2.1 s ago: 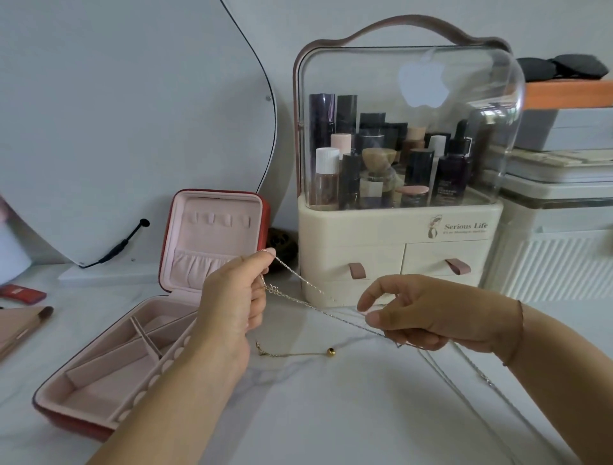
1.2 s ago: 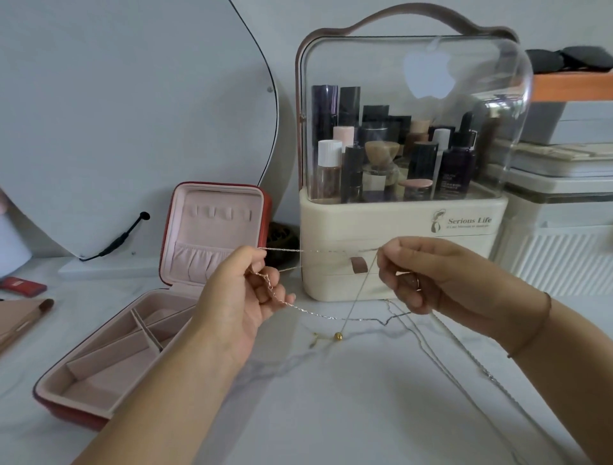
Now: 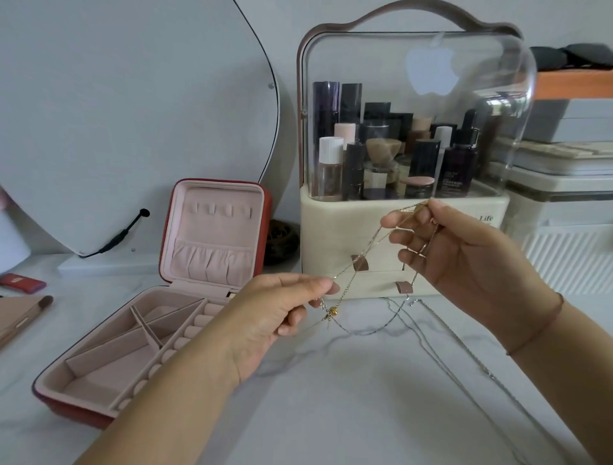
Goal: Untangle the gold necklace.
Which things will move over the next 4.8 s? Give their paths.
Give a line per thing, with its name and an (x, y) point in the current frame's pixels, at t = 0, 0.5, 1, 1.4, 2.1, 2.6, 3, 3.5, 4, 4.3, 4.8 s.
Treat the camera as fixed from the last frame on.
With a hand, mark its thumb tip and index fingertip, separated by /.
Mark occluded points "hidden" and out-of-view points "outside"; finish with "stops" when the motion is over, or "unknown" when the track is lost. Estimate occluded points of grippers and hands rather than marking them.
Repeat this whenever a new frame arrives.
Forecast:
thin gold necklace with ball pendant: (348, 286) (358, 283) (330, 283) (333, 277) (342, 289) (346, 296) (344, 308) (347, 323) (344, 316) (348, 326) (338, 291)
rose-gold twisted chain necklace with pendant: (369, 254) (352, 229) (358, 254) (372, 271) (374, 267) (379, 269) (365, 298) (351, 319) (351, 306) (342, 278) (325, 253)
left hand: (333, 284)/(340, 291) (293, 245)/(309, 250) (297, 238)/(302, 275) (308, 257)/(308, 252) (297, 276)/(312, 277) (320, 251)/(331, 260) (321, 273)/(329, 281) (354, 289)/(365, 294) (332, 267)/(333, 288) (297, 244)/(287, 269) (271, 226)/(280, 227)
right hand: (429, 202)/(426, 220) (414, 213)/(408, 227) (418, 216)/(400, 210) (420, 215)/(405, 206) (430, 204)/(422, 196) (420, 210)/(409, 203) (385, 248)/(369, 231) (360, 283)/(346, 268) (364, 263)/(350, 267) (391, 233)/(380, 238) (380, 254)/(379, 264)

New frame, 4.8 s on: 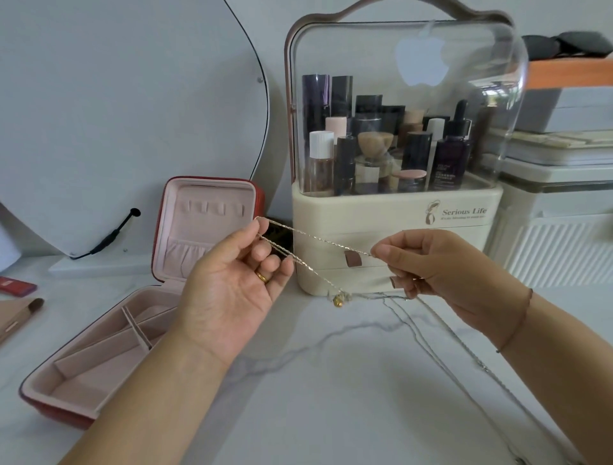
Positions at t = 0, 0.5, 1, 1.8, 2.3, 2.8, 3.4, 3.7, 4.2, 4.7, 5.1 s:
thin gold necklace with ball pendant: (330, 288) (324, 278) (324, 297) (330, 298) (345, 287) (349, 287) (349, 306) (319, 339) (338, 359) (357, 348) (336, 347)
rose-gold twisted chain necklace with pendant: (316, 249) (305, 256) (304, 265) (301, 268) (366, 293) (369, 287) (339, 294) (366, 329) (376, 338) (351, 309) (321, 313)
left hand: (260, 223)/(269, 223) (247, 216)/(257, 215) (255, 220)/(266, 223) (259, 218)/(269, 222) (327, 285)/(318, 281) (342, 286)/(339, 305) (317, 260)/(324, 280) (286, 243)/(305, 254) (286, 236)/(306, 251) (319, 255)/(328, 260) (325, 261)/(332, 253)
right hand: (372, 249)/(372, 259) (358, 277)/(362, 260) (337, 290)/(333, 290) (338, 300)/(333, 317) (351, 273)/(342, 282) (353, 266)/(359, 281) (351, 283)/(341, 281) (367, 266)/(341, 260) (368, 260)/(348, 230) (362, 262)/(340, 228) (343, 286)/(319, 232)

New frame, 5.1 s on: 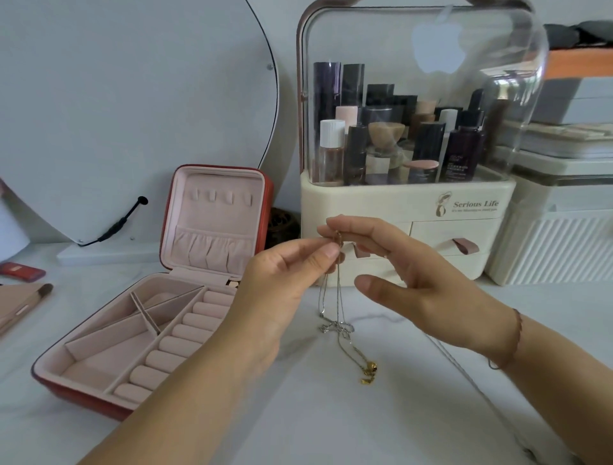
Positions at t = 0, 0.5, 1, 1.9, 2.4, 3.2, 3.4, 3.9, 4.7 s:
thin gold necklace with ball pendant: (345, 336) (348, 338) (336, 346) (331, 345) (338, 337) (326, 343) (329, 339) (339, 340) (346, 319)
rose-gold twisted chain necklace with pendant: (330, 302) (336, 303) (348, 303) (355, 307) (352, 305) (353, 305) (349, 304) (350, 307) (352, 271)
left hand: (335, 250)/(342, 242) (339, 255)/(334, 258) (335, 253)/(337, 263) (354, 264)/(355, 263) (340, 250)/(349, 263) (334, 253)/(351, 261) (348, 260)/(355, 259) (355, 261)/(350, 262) (290, 226)/(301, 228)
right hand: (353, 276)/(330, 221) (353, 259)/(337, 237) (350, 270)/(338, 255) (367, 242)/(360, 253) (360, 255)/(355, 258) (356, 258)/(353, 249) (356, 262)/(352, 253) (365, 260)/(353, 256) (385, 229)/(379, 229)

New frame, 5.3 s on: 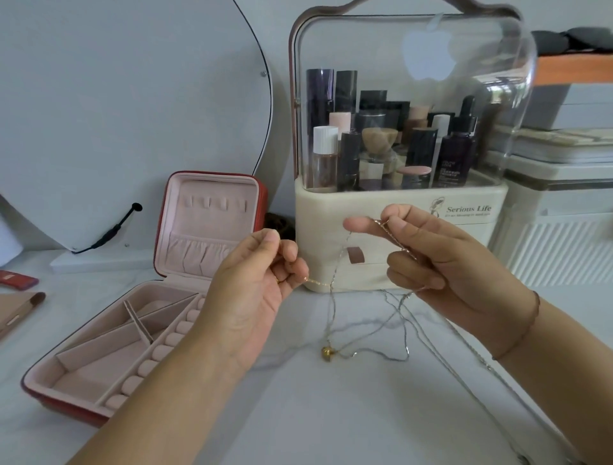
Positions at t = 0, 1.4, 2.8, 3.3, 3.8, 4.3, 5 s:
thin gold necklace with ball pendant: (330, 326) (313, 315) (268, 336) hidden hidden hidden (277, 333)
rose-gold twisted chain necklace with pendant: (388, 331) (372, 343) (351, 346) (365, 325) (389, 290) (396, 379) (403, 390)
left hand: (277, 231)/(281, 241) (319, 235)/(328, 238) (279, 240)/(292, 244) (358, 298)/(362, 273) (341, 298)/(347, 294) (332, 308)/(340, 304) (364, 350)/(352, 307)
right hand: (389, 222)/(388, 223) (361, 287)/(350, 284) (350, 317)/(335, 320) (360, 238)/(354, 249) (478, 268)/(471, 268) (494, 464)/outside outside

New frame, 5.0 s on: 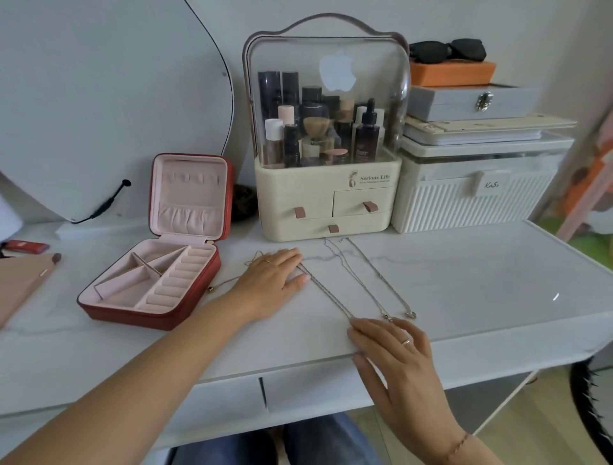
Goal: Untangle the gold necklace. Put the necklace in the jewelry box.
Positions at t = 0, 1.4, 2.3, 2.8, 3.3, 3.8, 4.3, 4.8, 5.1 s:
thin gold necklace with ball pendant: (247, 268) (247, 265) (244, 266) (280, 301) (302, 302) (305, 296) (319, 287) (273, 284) (273, 284)
rose-gold twisted chain necklace with pendant: (326, 291) (341, 290) stops
left hand: (305, 273)/(300, 250) (215, 336)/(221, 323) (209, 330)/(215, 310) (273, 279)/(268, 261) (295, 259)/(290, 258) (294, 273)/(295, 251) (310, 263)/(308, 240) (144, 240)/(137, 236) (132, 248)/(138, 251)
right hand: (358, 348)/(348, 331) (213, 299)/(209, 274) (233, 298)/(227, 298) (307, 335)/(298, 329) (312, 364)/(317, 328) (316, 362)/(320, 325) (319, 360)/(326, 324) (202, 290)/(222, 260) (192, 283)/(196, 271)

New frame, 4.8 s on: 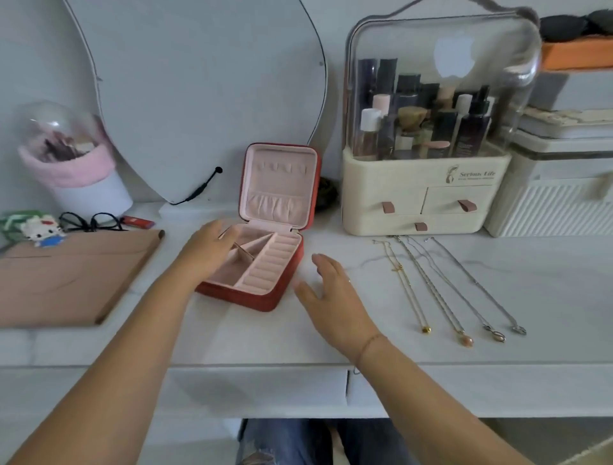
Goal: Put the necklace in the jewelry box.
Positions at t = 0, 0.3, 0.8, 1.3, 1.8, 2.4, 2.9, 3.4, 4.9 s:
thin gold necklace with ball pendant: (407, 288) (407, 288) (407, 288) (403, 289) (397, 285) (334, 193) (258, 170) (259, 179) (265, 188)
red jewelry box with pink lining: (263, 230) (258, 234) (292, 254) stops
left hand: (238, 225)/(228, 220) (230, 231)/(234, 234) (254, 256)/(258, 254) (255, 238)/(266, 236) (251, 227)/(244, 212) (307, 152)/(316, 162) (258, 175)/(256, 178) (259, 172)/(254, 183) (266, 206)/(274, 209)
right hand: (295, 277)/(310, 250) (282, 269)/(284, 257) (341, 286)/(325, 276) (391, 262)/(403, 269) (391, 234)/(392, 247) (327, 133)/(320, 139) (283, 172)/(286, 175) (286, 168)/(293, 177) (296, 216)/(289, 223)

